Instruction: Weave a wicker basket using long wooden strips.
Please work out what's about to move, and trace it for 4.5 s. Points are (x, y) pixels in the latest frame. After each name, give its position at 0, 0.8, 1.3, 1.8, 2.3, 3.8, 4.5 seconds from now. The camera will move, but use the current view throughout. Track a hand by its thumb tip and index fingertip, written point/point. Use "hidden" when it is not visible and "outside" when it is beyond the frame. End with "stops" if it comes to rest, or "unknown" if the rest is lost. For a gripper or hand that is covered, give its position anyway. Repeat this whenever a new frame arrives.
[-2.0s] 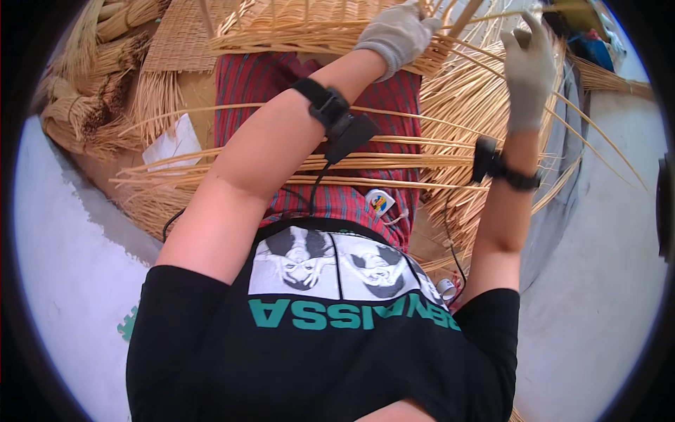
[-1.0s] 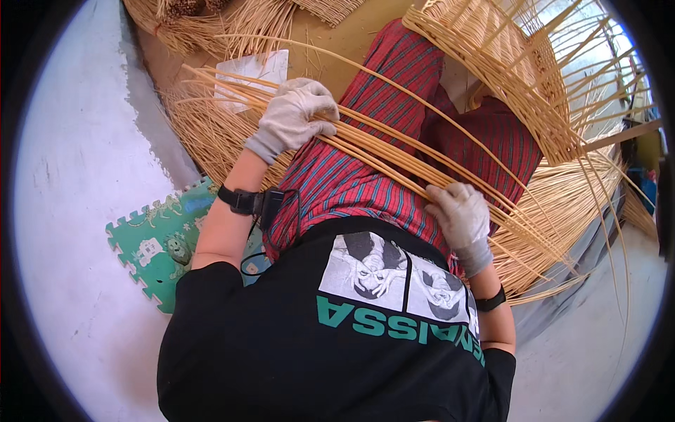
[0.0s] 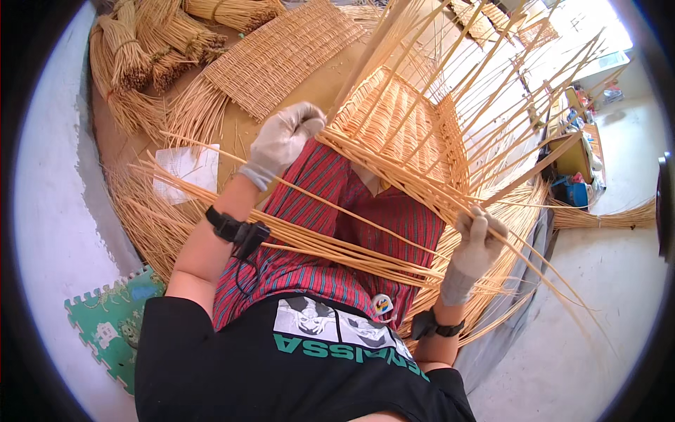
long wicker strip: (448, 200) (461, 205) (416, 32) (456, 203) (461, 178) (473, 209) hidden
left hand: (320, 130)/(325, 129) (367, 134)/(365, 125) (373, 129)/(363, 140) (383, 140)/(357, 144) (415, 166)/(403, 167) (448, 174)/(436, 175) (182, 171)/(186, 161)
right hand: (483, 218)/(484, 216) (473, 206)/(474, 208) (412, 36)/(433, 28) (465, 201)/(433, 193) (468, 172)/(481, 166) (488, 228)/(489, 225) (333, 236)/(331, 227)

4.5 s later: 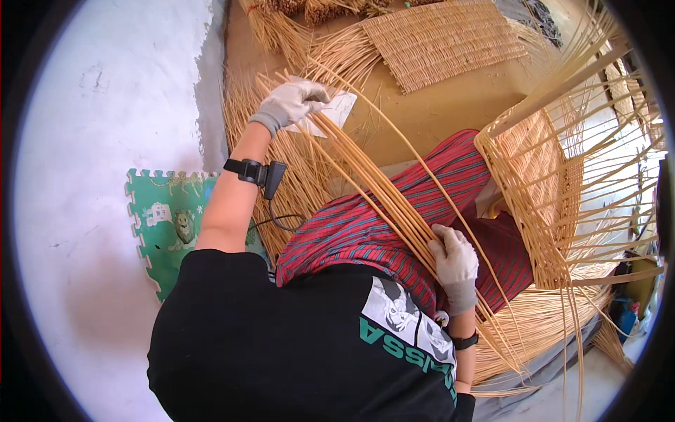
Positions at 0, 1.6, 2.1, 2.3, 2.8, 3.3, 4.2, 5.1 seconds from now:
partly woven wicker basket: (533, 185) (557, 190) (561, 185) (558, 181) (553, 178) (549, 175) (545, 172) (553, 177)
long wicker strip: (385, 216) (390, 204) (409, 218) (420, 229) (549, 244) (544, 255) (578, 160) (565, 274)
left hand: (320, 107)/(327, 99) (481, 139)/(487, 121) (517, 107)/(516, 125) (523, 104)/(509, 135) (519, 94)/(500, 129) (516, 132)/(502, 134) (495, 149)/(492, 138) (532, 156)/(523, 146)
right hand: (436, 240)/(438, 230) (403, 188)/(411, 177) (425, 183)/(431, 169) (428, 196)/(435, 189) (531, 204)/(529, 215) (523, 210)/(524, 221) (549, 164)/(592, 158) (557, 252)/(564, 255)

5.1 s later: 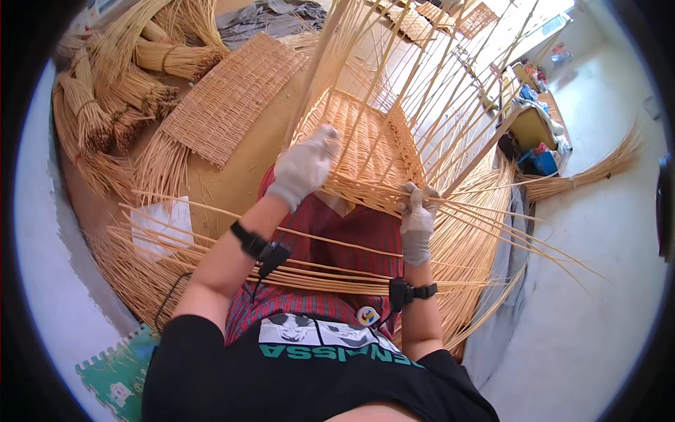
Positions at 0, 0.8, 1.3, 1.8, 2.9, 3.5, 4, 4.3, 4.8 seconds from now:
small blue and white tape measure: (367, 315) (367, 315) (367, 315) (367, 315) (422, 262) (384, 208) (486, 127) (472, 72) (534, 117)
long wicker strip: (435, 200) (443, 190) (443, 174) (467, 214) hidden hidden hidden hidden hidden
left hand: (335, 146)/(323, 145) (367, 149)/(344, 140) (394, 182)/(388, 185) (385, 170)/(380, 153) (395, 234)/(395, 234) (376, 194)/(372, 189) (331, 33)/(336, 30) outside/(349, 2) (342, 4)/(355, 1)
right hand: (416, 191)/(425, 188) (423, 187)/(417, 180) (429, 174)/(440, 162) (457, 204)/(459, 198) (414, 274)/(420, 247) (370, 214)/(380, 192) (483, 123)/(479, 128) (462, 67)/(462, 71) (518, 106)/(519, 112)

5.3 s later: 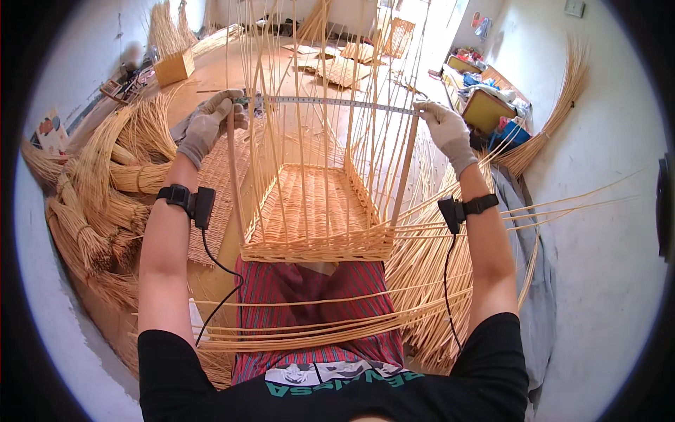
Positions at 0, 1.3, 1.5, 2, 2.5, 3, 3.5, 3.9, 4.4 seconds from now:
partly woven wicker basket: (316, 211) (316, 211) (308, 218) (310, 218) (299, 218) (305, 208) (313, 214) (308, 210) (293, 214)
small blue and white tape measure: (425, 113) (345, 349) stops
long wicker strip: hidden (439, 192) (451, 187) (435, 220) (277, 244) hidden hidden hidden hidden
left hand: (228, 101)/(239, 96) (361, 258)/(368, 226) (377, 265)/(383, 221) (373, 264)/(375, 218) (324, 220)/(330, 213) (411, 150)/(393, 147) (245, 191)/(234, 185) (234, 190)/(246, 207) (236, 206)/(252, 223)
right hand: (425, 113)/(417, 106) (382, 281)/(377, 271) (433, 198)/(431, 188) (430, 228)/(431, 224) (365, 215)/(364, 200) (374, 215)/(391, 214) (388, 212)/(399, 216) (396, 208)/(408, 213) (324, 190)/(329, 168)

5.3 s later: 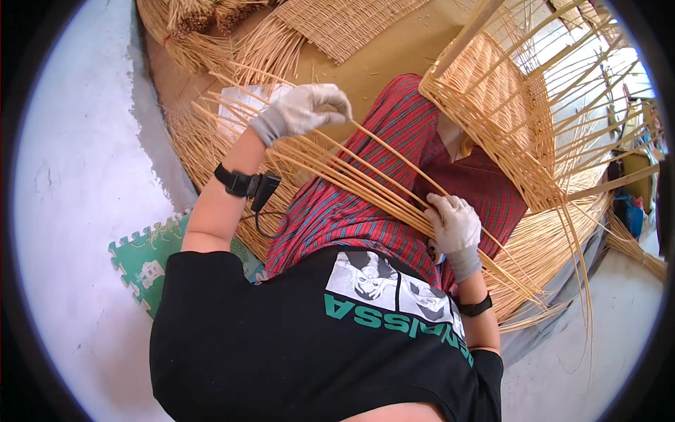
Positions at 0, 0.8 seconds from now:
long wicker strip: (390, 150) (498, 167)
left hand: (343, 123)/(350, 115) (452, 134)/(453, 129)
right hand: (431, 209)/(432, 204) (474, 199)/(489, 172)

